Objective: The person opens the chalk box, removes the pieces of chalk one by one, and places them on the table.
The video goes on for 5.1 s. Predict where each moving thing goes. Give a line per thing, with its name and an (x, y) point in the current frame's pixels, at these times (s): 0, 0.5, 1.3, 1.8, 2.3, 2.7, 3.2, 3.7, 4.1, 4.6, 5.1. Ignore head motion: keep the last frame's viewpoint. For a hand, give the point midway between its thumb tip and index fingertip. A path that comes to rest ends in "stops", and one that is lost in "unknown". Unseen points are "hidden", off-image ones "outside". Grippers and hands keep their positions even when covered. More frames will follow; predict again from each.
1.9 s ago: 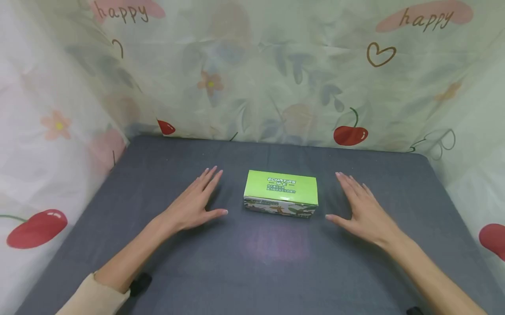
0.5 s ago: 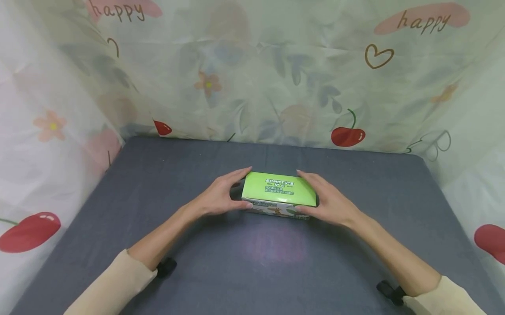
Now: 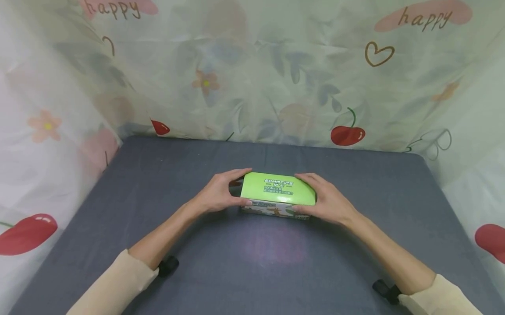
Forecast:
right hand: (292, 190) (292, 189) (299, 183) (313, 180) (317, 177) (313, 174) (307, 180) (306, 182) (306, 182) (306, 184) (301, 186)

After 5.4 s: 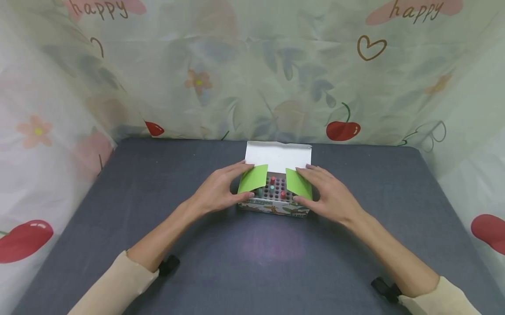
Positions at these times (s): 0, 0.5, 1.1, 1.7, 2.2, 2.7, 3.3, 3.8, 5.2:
left hand: (254, 180) (249, 171) (240, 169) (236, 172) (235, 175) (236, 181) (240, 182) (240, 181) (247, 181)
right hand: (294, 184) (301, 181) (306, 177) (317, 175) (324, 178) (320, 184) (315, 188) (312, 186) (309, 183)

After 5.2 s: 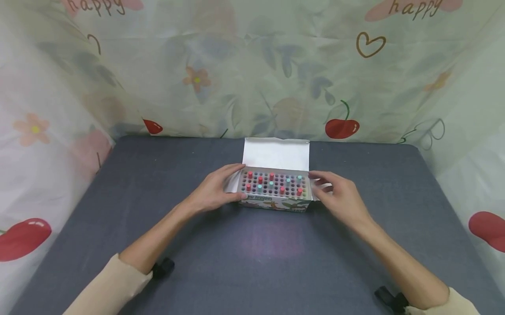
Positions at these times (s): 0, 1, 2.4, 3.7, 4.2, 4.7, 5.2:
light blue chalk stick: (299, 178) (299, 178) (300, 173) (293, 184) (283, 195) (272, 209) (263, 220)
right hand: (309, 181) (296, 178) (298, 172) (293, 173) (284, 181) (273, 194) (263, 204)

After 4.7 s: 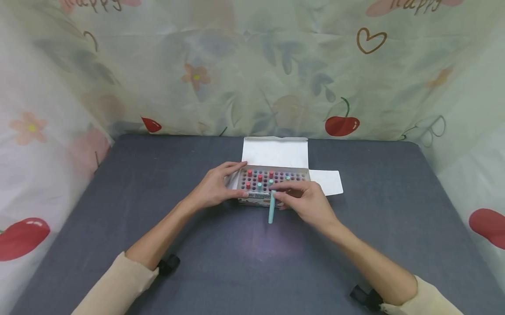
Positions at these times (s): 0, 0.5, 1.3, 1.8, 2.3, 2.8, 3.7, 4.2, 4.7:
light blue chalk stick: (271, 207) (262, 219) (255, 231) (255, 234) stops
right hand: (272, 192) (263, 203) (257, 213) (256, 216) (256, 217) (259, 219) (276, 203) (290, 187) (299, 180)

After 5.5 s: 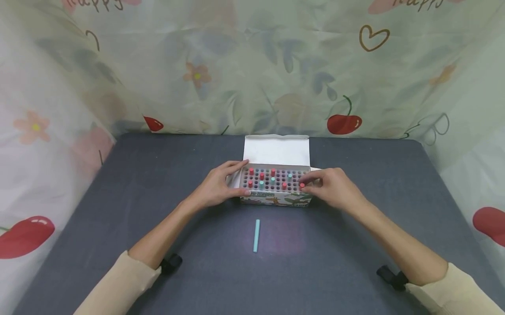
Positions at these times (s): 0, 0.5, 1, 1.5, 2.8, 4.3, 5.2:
red chalk stick: (302, 186) (301, 184) (301, 182) (303, 178) (297, 183) (271, 223) (264, 234)
right hand: (299, 187) (298, 185) (298, 183) (301, 175) (296, 173) (269, 209) (264, 218)

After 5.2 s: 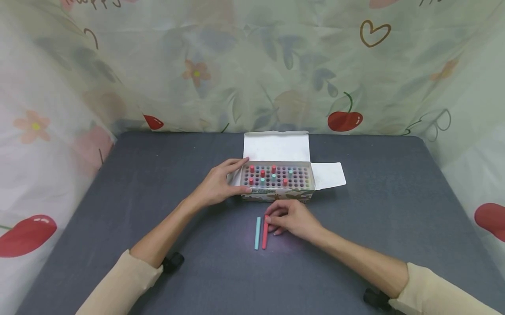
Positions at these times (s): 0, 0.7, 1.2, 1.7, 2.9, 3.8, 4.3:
right hand: (265, 216) (266, 217) (266, 214) (270, 206) (289, 179) (295, 171) (288, 174)

